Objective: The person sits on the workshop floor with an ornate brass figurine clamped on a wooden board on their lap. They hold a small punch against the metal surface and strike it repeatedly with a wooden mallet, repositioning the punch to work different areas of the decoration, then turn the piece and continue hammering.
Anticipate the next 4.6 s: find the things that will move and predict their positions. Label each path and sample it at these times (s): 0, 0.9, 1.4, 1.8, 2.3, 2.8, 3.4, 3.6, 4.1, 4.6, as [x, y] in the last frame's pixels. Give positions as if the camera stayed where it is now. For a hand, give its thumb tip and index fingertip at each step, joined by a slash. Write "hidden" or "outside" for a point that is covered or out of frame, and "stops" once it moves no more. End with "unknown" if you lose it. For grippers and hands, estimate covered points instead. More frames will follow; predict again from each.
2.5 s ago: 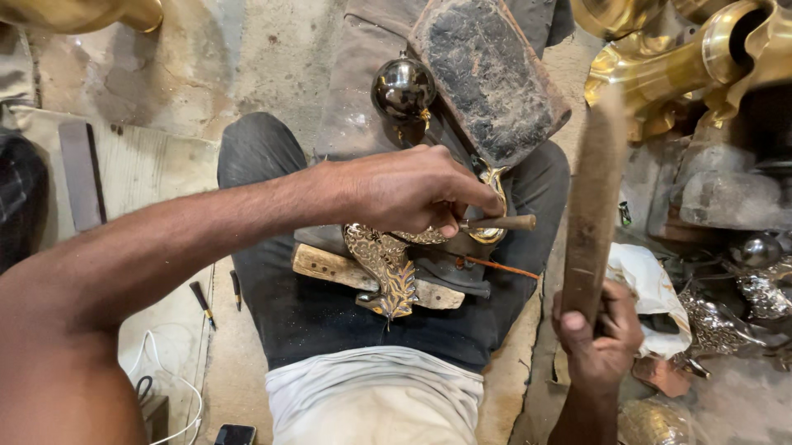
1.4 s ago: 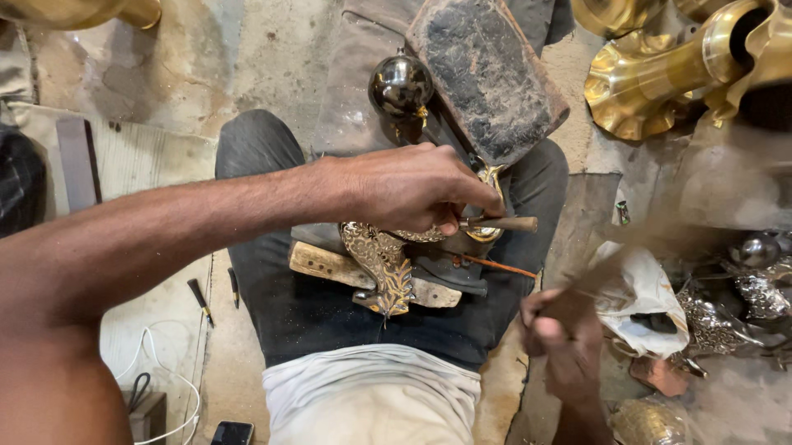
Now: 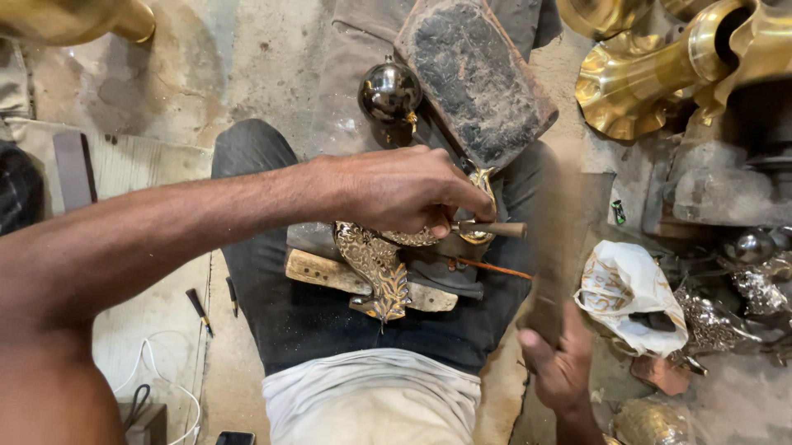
wooden mallet stick: [553, 253] [624, 270] [545, 255] [665, 293] [591, 312] [552, 254] [581, 165] [557, 111] [484, 81] [486, 108]
small metal punch: [490, 227] [492, 230] [489, 230] [492, 232] [491, 233] [488, 233] [437, 145] [428, 143] [428, 144] [426, 149]
left hand: [439, 235]/[492, 218] [437, 232]/[487, 219] [438, 233]/[490, 220] [441, 238]/[493, 223] [439, 235]/[490, 222] [439, 233]/[492, 226] [434, 193]/[438, 131] [430, 187]/[433, 142] [430, 187]/[430, 135] [426, 187]/[425, 134]
right hand: [528, 329]/[532, 307] [518, 334]/[525, 319] [519, 340]/[526, 319] [529, 344]/[531, 323] [521, 342]/[528, 325] [533, 342]/[533, 330] [583, 261]/[619, 230] [589, 220]/[628, 156] [581, 141]/[571, 74] [587, 166]/[580, 105]

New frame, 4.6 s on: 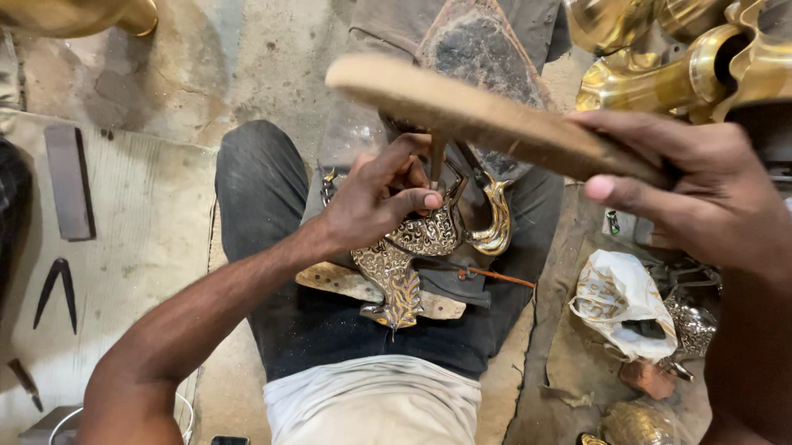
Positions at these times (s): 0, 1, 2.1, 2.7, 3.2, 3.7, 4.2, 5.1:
wooden mallet stick: [501, 121] [510, 97] [523, 114] [572, 114] [526, 141] [527, 152] [548, 155] [561, 156]
small metal punch: [437, 158] [441, 157] [451, 158] [467, 167] [470, 170] [470, 175] [478, 174] [486, 177]
left hand: [436, 196]/[437, 143] [436, 200]/[442, 150] [439, 203]/[454, 151] [451, 207]/[470, 160] [458, 206]/[476, 153] [458, 205]/[481, 156] [454, 204]/[479, 159] [449, 200]/[483, 166]
right hand: [598, 183]/[593, 123] [609, 185]/[605, 115] [588, 188]/[582, 121] [624, 214]/[661, 150] [594, 223]/[612, 166] [599, 242]/[627, 180] [594, 252]/[626, 195] [604, 258]/[641, 206]

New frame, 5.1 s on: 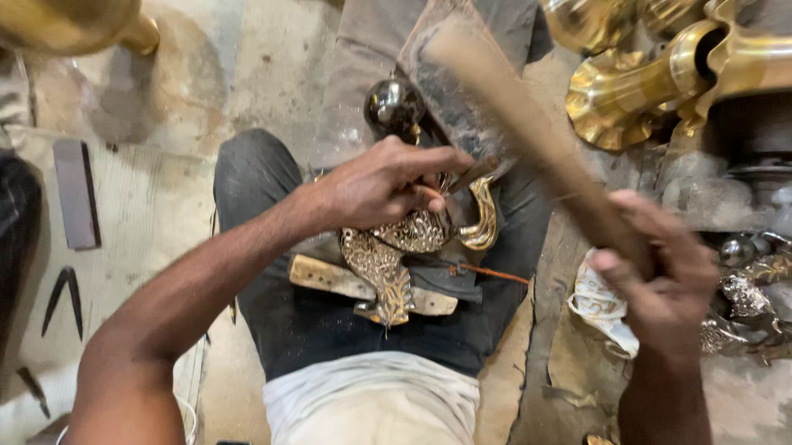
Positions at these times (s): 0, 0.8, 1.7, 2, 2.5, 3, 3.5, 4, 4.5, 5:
wooden mallet stick: [544, 151] [579, 141] [599, 161] [578, 165] [553, 176] [529, 183] [631, 159] [540, 173] [540, 172] [536, 185]
small metal punch: [473, 174] [478, 166] [493, 182] [494, 183] [491, 185] [480, 187] [495, 180] [487, 179] stops
left hand: [438, 198]/[469, 163] [453, 196]/[476, 154] [455, 208]/[497, 171] [457, 210]/[497, 174] [453, 211]/[491, 176] [447, 216]/[487, 178] [454, 208]/[489, 174] [454, 207]/[491, 168] [456, 209]/[491, 172] [449, 206]/[491, 175]
right hand: [590, 249]/[625, 197] [598, 254]/[644, 206] [589, 266]/[634, 228] [589, 270]/[632, 231] [575, 263]/[615, 226] [565, 276]/[604, 236] [603, 265]/[645, 230] [568, 260]/[597, 224] [568, 270]/[606, 229] [562, 283]/[598, 245]

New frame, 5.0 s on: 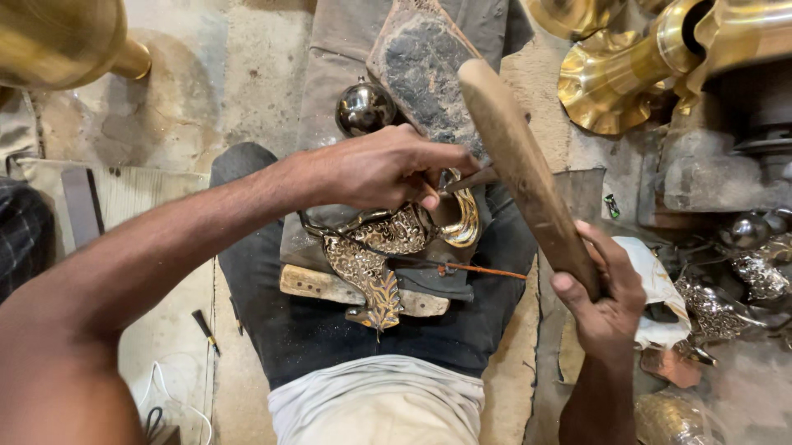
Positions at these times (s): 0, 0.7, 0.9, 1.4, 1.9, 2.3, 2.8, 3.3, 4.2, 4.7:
wooden mallet stick: [527, 177] [657, 207] [553, 208] [546, 216] [635, 227] [615, 228] [548, 243] [646, 250] [659, 255] [573, 260]
small metal punch: [473, 179] [487, 213] [488, 208] [485, 210] [491, 210] [490, 211] [483, 217] [497, 226] stops
left hand: [436, 205]/[475, 171] [449, 229]/[483, 206] [448, 229]/[476, 201] [452, 231]/[484, 201] [452, 227]/[483, 202] [450, 228]/[481, 203] [447, 228]/[482, 206] [456, 241]/[481, 215] [454, 241]/[475, 215] [452, 241]/[486, 220]
right hand: [559, 276]/[595, 234] [591, 306]/[622, 267] [561, 292]/[593, 255] [562, 301]/[584, 260] [561, 303]/[582, 260] [577, 310]/[596, 266] [557, 321]/[579, 285] [565, 280]/[582, 284] [574, 276]/[590, 274] [575, 286]/[590, 278]

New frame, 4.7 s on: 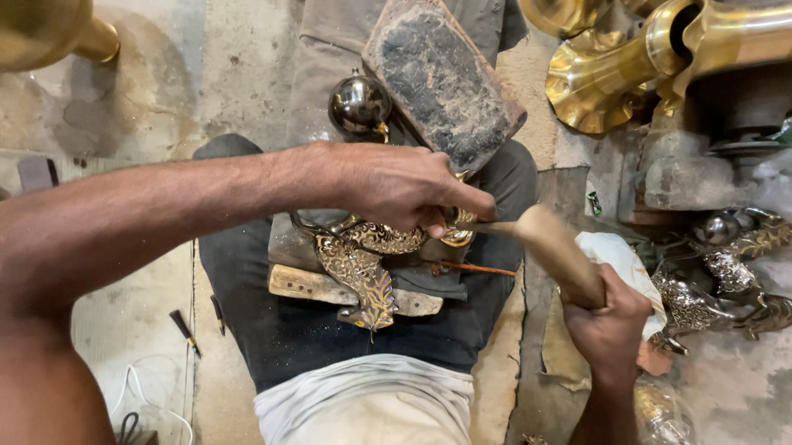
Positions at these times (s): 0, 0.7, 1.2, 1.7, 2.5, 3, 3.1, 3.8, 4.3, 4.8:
wooden mallet stick: [561, 257] [554, 218] [540, 243] [542, 297] outside [475, 392] stops
small metal punch: [489, 227] hidden hidden hidden hidden hidden hidden hidden hidden [253, 170]
orange and black cord: [442, 265] [442, 265] [442, 265] [442, 265] [442, 265] [294, 163] [293, 162] [292, 161] [267, 162] [277, 181]
left hand: [446, 240]/[481, 220] outside unknown
right hand: [561, 282]/[576, 274] [508, 255]/[518, 262] [497, 253]/[507, 256] [524, 253]/[527, 246] [565, 224]/[579, 232] [479, 299]/[503, 305] [480, 302]/[503, 308] [479, 308]/[504, 310] [490, 307]/[518, 319] [498, 245]/[508, 233]

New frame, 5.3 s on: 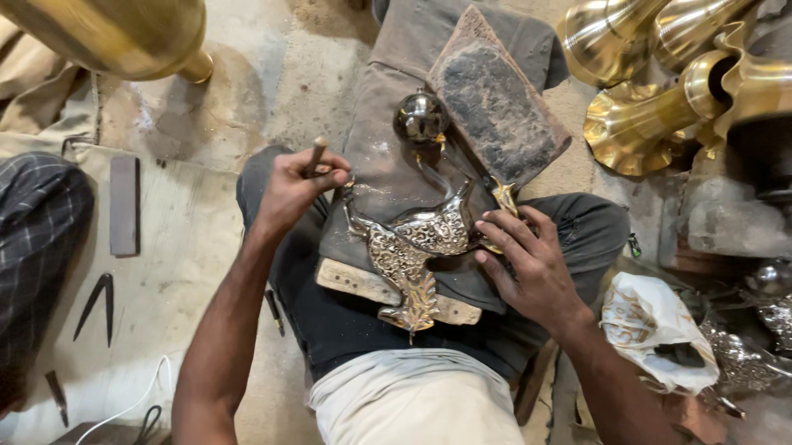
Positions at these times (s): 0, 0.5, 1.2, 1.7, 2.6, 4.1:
small metal punch: [314, 158] [320, 131] [313, 128] [274, 117] hidden [318, 118]
ornate brass horse figurine: [417, 236] [419, 231] [419, 233] [421, 233] [423, 231] [725, 136]
orange and black cord: [334, 177] [337, 162] [341, 146] [322, 164] hidden [480, 53]
left hand: [354, 170]/[355, 160] [349, 154]/[357, 147] [347, 148]/[341, 145] [328, 136]/[324, 132] unknown
right hand: [480, 256]/[481, 226] [481, 252]/[483, 225] [478, 251]/[482, 223] [479, 249]/[483, 223] [558, 204]/[590, 170] outside

